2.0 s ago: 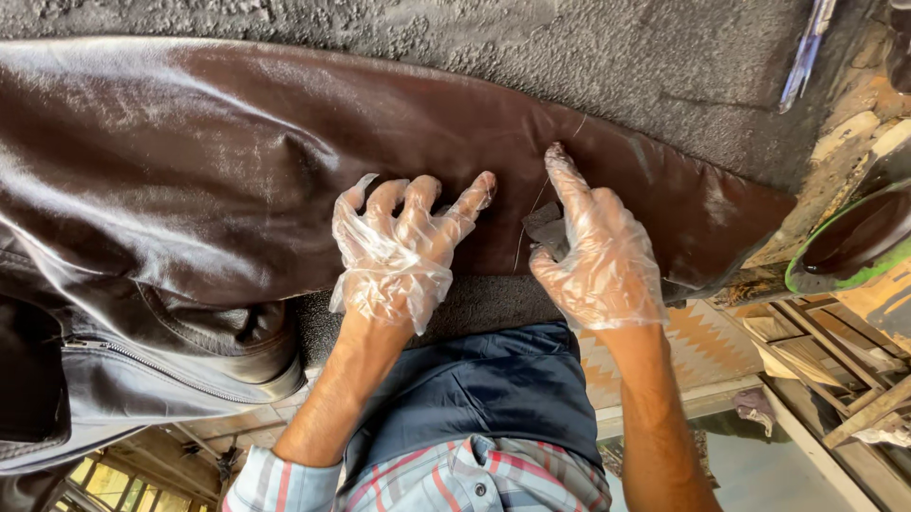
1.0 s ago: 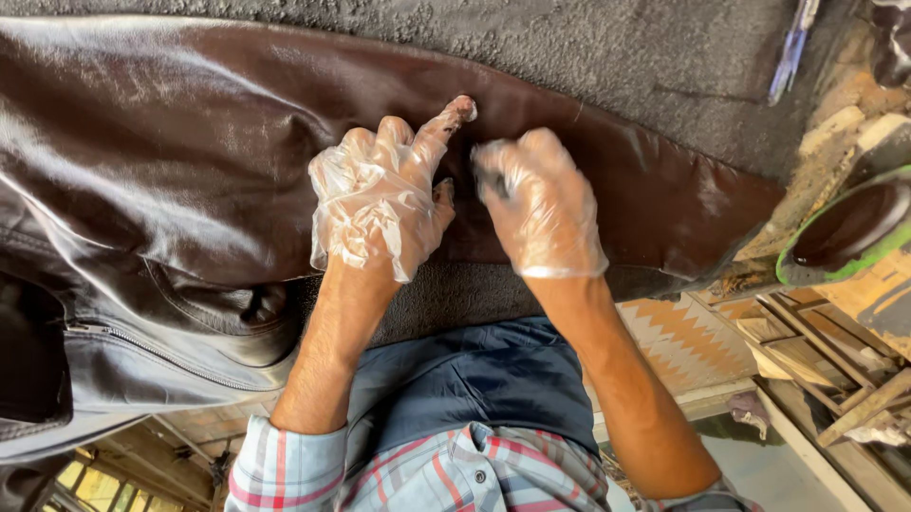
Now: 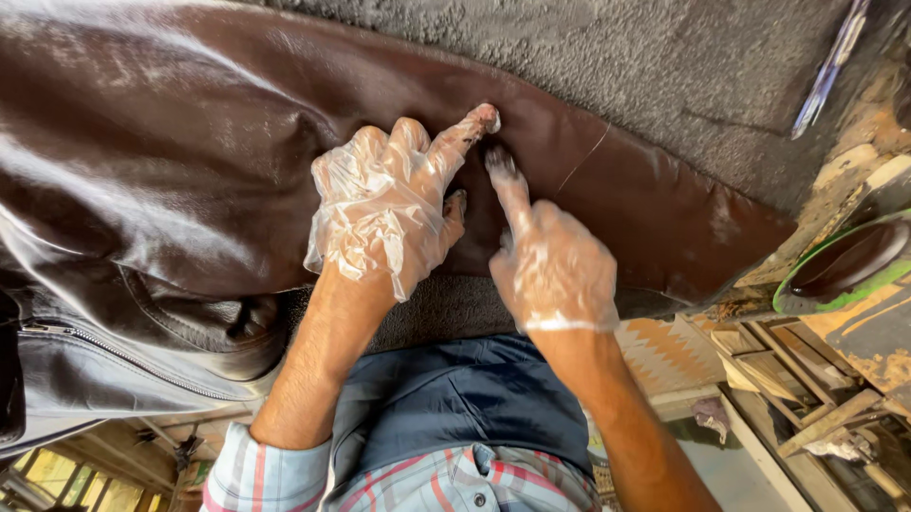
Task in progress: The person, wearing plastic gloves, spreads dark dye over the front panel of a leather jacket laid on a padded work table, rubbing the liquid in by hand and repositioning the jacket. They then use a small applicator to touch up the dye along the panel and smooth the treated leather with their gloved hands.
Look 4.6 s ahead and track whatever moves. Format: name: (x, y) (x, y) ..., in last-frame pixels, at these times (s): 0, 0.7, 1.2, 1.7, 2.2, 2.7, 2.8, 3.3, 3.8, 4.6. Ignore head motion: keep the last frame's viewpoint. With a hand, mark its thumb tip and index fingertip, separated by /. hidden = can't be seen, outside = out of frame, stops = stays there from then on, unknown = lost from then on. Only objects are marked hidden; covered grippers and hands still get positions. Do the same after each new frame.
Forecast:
blue utility knife: (831, 67) (831, 67) (831, 67) (831, 67) (831, 67) outside outside (581, 187) (583, 178) (649, 122)
dark sandpaper piece: (507, 240) (596, 261) (657, 171) (781, 129) (711, 108) (677, 96) stops
left hand: (455, 198)/(486, 104) (478, 295)/(503, 246) (485, 283)/(499, 234) (511, 218)/(466, 133) (508, 216)/(464, 124) (512, 206)/(477, 110) (513, 206)/(479, 104) (512, 204)/(478, 107) (514, 206)/(484, 113) (496, 194)/(477, 148)
right hand: (512, 251)/(500, 169) (590, 272)/(604, 232) (658, 202)/(706, 160) (819, 132)/(843, 104) (693, 136)/(758, 82) (902, 45)/outside (899, 41)/outside (603, 196)/(601, 171) (595, 185)/(603, 166) (667, 123)/(662, 105)

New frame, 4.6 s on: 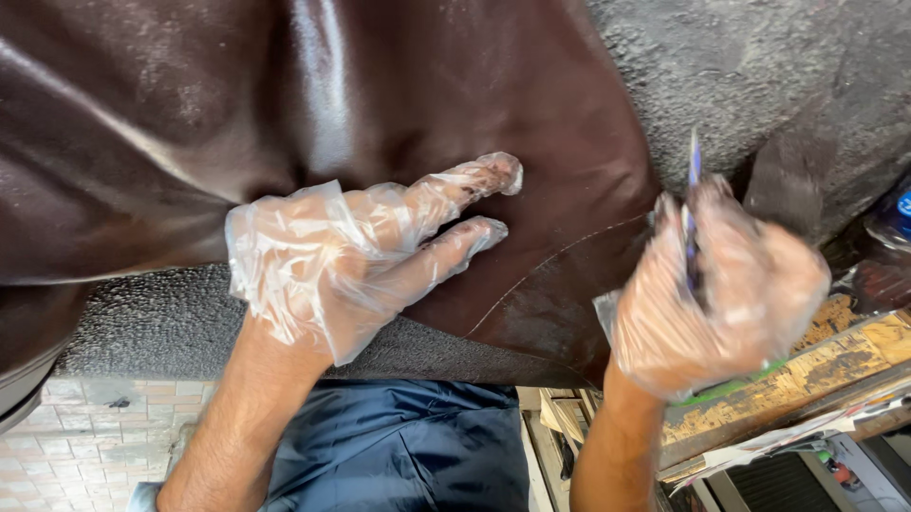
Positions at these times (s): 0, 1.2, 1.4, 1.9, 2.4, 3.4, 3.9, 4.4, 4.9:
blue utility knife: (693, 216) (567, 248) (569, 247) (574, 248) (572, 241) (565, 237) (566, 236) (564, 237) (572, 238)
right hand: (680, 217)/(699, 200) (573, 260)/(590, 245) (574, 260)/(591, 245) (575, 260)/(600, 238) (558, 241)/(587, 224) (560, 236)/(579, 230) stops

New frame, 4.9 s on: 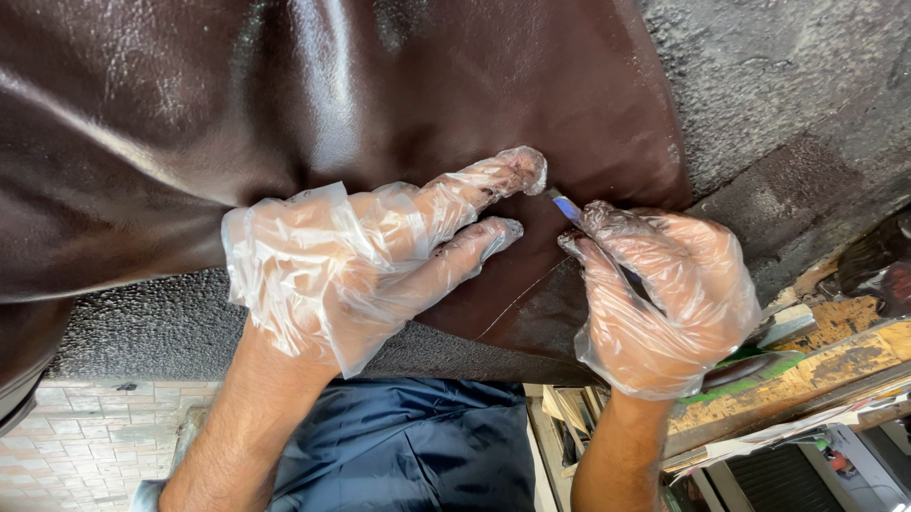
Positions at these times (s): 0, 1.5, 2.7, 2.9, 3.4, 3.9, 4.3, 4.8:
blue utility knife: (595, 239) (870, 109) stops
dark sandpaper piece: (781, 199) (781, 199) (781, 199) (781, 199) (781, 199) (781, 199) outside outside
left hand: (505, 223)/(517, 138) (511, 221)/(524, 138) (510, 224)/(514, 146) (512, 223)/(521, 144) (509, 212)/(523, 129) (502, 208)/(523, 115) (421, 398)/(470, 263) (331, 344)/(418, 292)
right hand: (584, 232)/(605, 229) (552, 192)/(677, 147) (612, 160)/(748, 137) (554, 198)/(599, 188) (541, 187)/(572, 170) (872, 234)/(875, 192) (900, 135)/outside outside

